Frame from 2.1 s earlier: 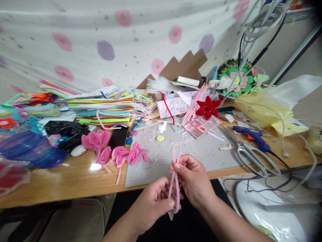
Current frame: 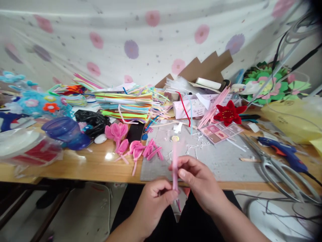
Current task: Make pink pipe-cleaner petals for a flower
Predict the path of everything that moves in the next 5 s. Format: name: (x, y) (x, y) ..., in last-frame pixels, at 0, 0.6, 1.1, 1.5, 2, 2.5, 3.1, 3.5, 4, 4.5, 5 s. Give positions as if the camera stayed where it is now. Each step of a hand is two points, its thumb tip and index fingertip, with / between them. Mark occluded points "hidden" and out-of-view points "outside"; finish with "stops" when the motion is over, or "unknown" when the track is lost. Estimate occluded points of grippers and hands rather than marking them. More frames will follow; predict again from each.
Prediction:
long light pink pipe cleaner: (175, 168) (119, 154) (131, 150) (139, 156) (145, 156) (144, 149) (129, 150) (121, 144) (139, 143) (154, 145) (156, 145)
short dark pink pipe cleaner: hidden (151, 155) (158, 161) (169, 165) (170, 172) (166, 166) (157, 173) (139, 174) (150, 176) (162, 186) (165, 193)
short dark pink pipe cleaner: hidden hidden (160, 154) (160, 154) (160, 154) (160, 154) (160, 154) (159, 152) (164, 154) (182, 159) (171, 172)
left hand: (178, 190)/(178, 199) (137, 162)/(138, 163) (147, 158)/(149, 161) (161, 161)/(161, 161) (165, 167)/(167, 164) (158, 157)/(156, 154) (142, 156)/(141, 155) (134, 157)/(133, 160) (149, 158)/(150, 160) (165, 162)/(164, 169) (169, 163)/(167, 169)
right hand: (178, 171)/(174, 166) (156, 152)/(155, 155) (164, 164)/(163, 168) (176, 168)/(174, 174) (172, 170)/(167, 170) (169, 171)/(163, 173) (163, 180)/(161, 171) (161, 154)/(160, 152) (163, 155)/(165, 156) (183, 159)/(183, 159) (176, 171)/(169, 170)

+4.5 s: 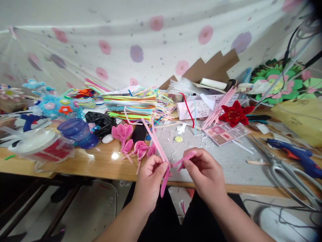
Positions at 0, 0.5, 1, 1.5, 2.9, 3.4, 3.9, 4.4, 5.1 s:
long light pink pipe cleaner: (157, 145) (159, 145) (154, 147) (131, 149) (143, 137) (154, 134) (155, 137) (161, 135) (156, 142)
short dark pink pipe cleaner: (164, 185) (167, 192) (159, 181) (142, 186) hidden hidden hidden hidden hidden
short dark pink pipe cleaner: (184, 159) (173, 171) (167, 169) (144, 179) hidden hidden hidden hidden hidden
short dark pink pipe cleaner: hidden hidden hidden hidden (156, 149) (159, 147) (161, 147) (161, 153) (168, 166)
left hand: (167, 162)/(166, 168) (172, 163)/(170, 169) (161, 158)/(161, 165) (139, 159)/(142, 164) (149, 149)/(148, 148) (156, 146)/(152, 145) (158, 151)/(156, 150) (162, 155)/(160, 158) (160, 152)/(156, 157)
right hand: (185, 159)/(185, 159) (178, 171)/(171, 169) (175, 176)/(167, 178) (161, 171)/(156, 173) (160, 150)/(156, 152) (163, 147)/(162, 151) (169, 148)/(168, 154) (164, 159)/(164, 148) (172, 166)/(161, 163)

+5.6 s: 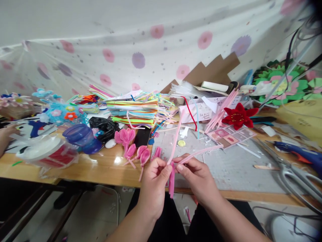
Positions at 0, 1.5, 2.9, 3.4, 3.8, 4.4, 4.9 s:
long light pink pipe cleaner: (175, 155) (152, 158) (159, 158) (160, 156) (155, 154) (177, 166) (183, 167)
short dark pink pipe cleaner: hidden (164, 162) (165, 167) (160, 165) (167, 176) hidden hidden
left hand: (171, 164)/(168, 172) (158, 167)/(161, 170) (162, 170)/(164, 181) (166, 166)/(169, 173) (160, 160)/(162, 164) (180, 173)/(181, 174) (188, 186)/(185, 195)
right hand: (177, 166)/(174, 165) (168, 159)/(165, 160) (170, 169)/(168, 175) (169, 169)/(167, 177) (174, 176)/(171, 183) (181, 168)/(178, 172) (177, 172)/(178, 175)

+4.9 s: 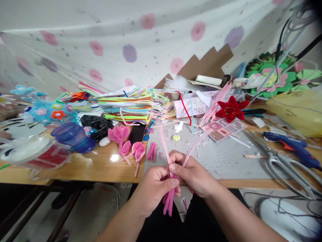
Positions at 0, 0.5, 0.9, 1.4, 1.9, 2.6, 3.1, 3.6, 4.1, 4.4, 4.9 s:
long light pink pipe cleaner: (176, 160) (184, 155) (190, 161) (194, 160) (207, 164) (210, 160) (202, 158) (205, 161) (206, 159) (209, 158) (211, 158)
left hand: (180, 178)/(178, 187) (175, 173)/(177, 185) (177, 180)/(179, 193) (183, 180)/(188, 187) (192, 197)/(189, 196) (185, 197)/(180, 200) (178, 188)/(174, 197) (180, 200)/(178, 202) (186, 178)/(190, 190) (189, 174)/(193, 179) (194, 194)/(194, 191)
right hand: (169, 166)/(170, 169) (178, 159)/(174, 164) (178, 184)/(173, 175) (182, 181)/(178, 178) (187, 183)/(186, 181) (185, 186)/(189, 180) (181, 179)/(187, 175) (184, 180)/(189, 176) (183, 177)/(188, 174) (183, 173)/(187, 170) (187, 175)/(191, 174)

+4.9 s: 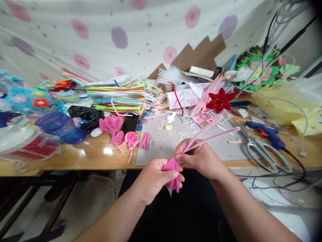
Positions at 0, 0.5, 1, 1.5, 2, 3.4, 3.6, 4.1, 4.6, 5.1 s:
long light pink pipe cleaner: (197, 142) (197, 143) (187, 141) (188, 143) (183, 164) (210, 179) (209, 184) (208, 186) (206, 183) (199, 157)
left hand: (181, 173)/(181, 171) (180, 169)/(179, 167) (171, 155)/(174, 162) (170, 158)/(172, 169) (169, 160)/(168, 171) (182, 187)/(182, 193) (182, 187)/(182, 193) (181, 188)/(183, 194) (181, 184)/(181, 193) (170, 171)/(165, 185)
right hand: (175, 158)/(179, 157) (174, 159)/(177, 158) (177, 154)/(176, 151) (182, 159)/(180, 153) (180, 168)/(167, 161) (185, 184)/(176, 184) (185, 186)/(173, 183) (186, 192)/(178, 187) (189, 187)/(179, 186) (175, 168)/(174, 174)

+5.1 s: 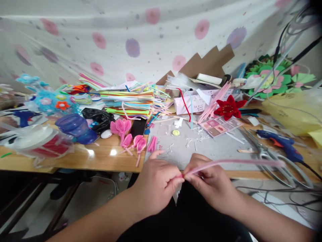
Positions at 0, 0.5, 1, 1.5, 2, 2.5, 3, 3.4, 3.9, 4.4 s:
long light pink pipe cleaner: (211, 164) (199, 145) (193, 141) (190, 167) (187, 187) (181, 168) (212, 178) (197, 210) (186, 154) (220, 191)
left hand: (181, 177)/(176, 191) (180, 178)/(179, 161) (171, 156)/(173, 162) (176, 176)/(171, 182) (180, 179)/(173, 186) (172, 174)/(167, 185) (188, 190)/(179, 188) (187, 209)/(181, 210) (173, 175)/(172, 186) (188, 190)/(180, 187)
right hand: (187, 175)/(185, 180) (184, 162)/(182, 166) (176, 156)/(175, 160) (203, 160)/(191, 159) (181, 175)/(181, 181) (206, 164)/(196, 163) (189, 185)/(179, 184) (189, 201)/(191, 207) (180, 175)/(186, 188) (188, 187)/(185, 189)

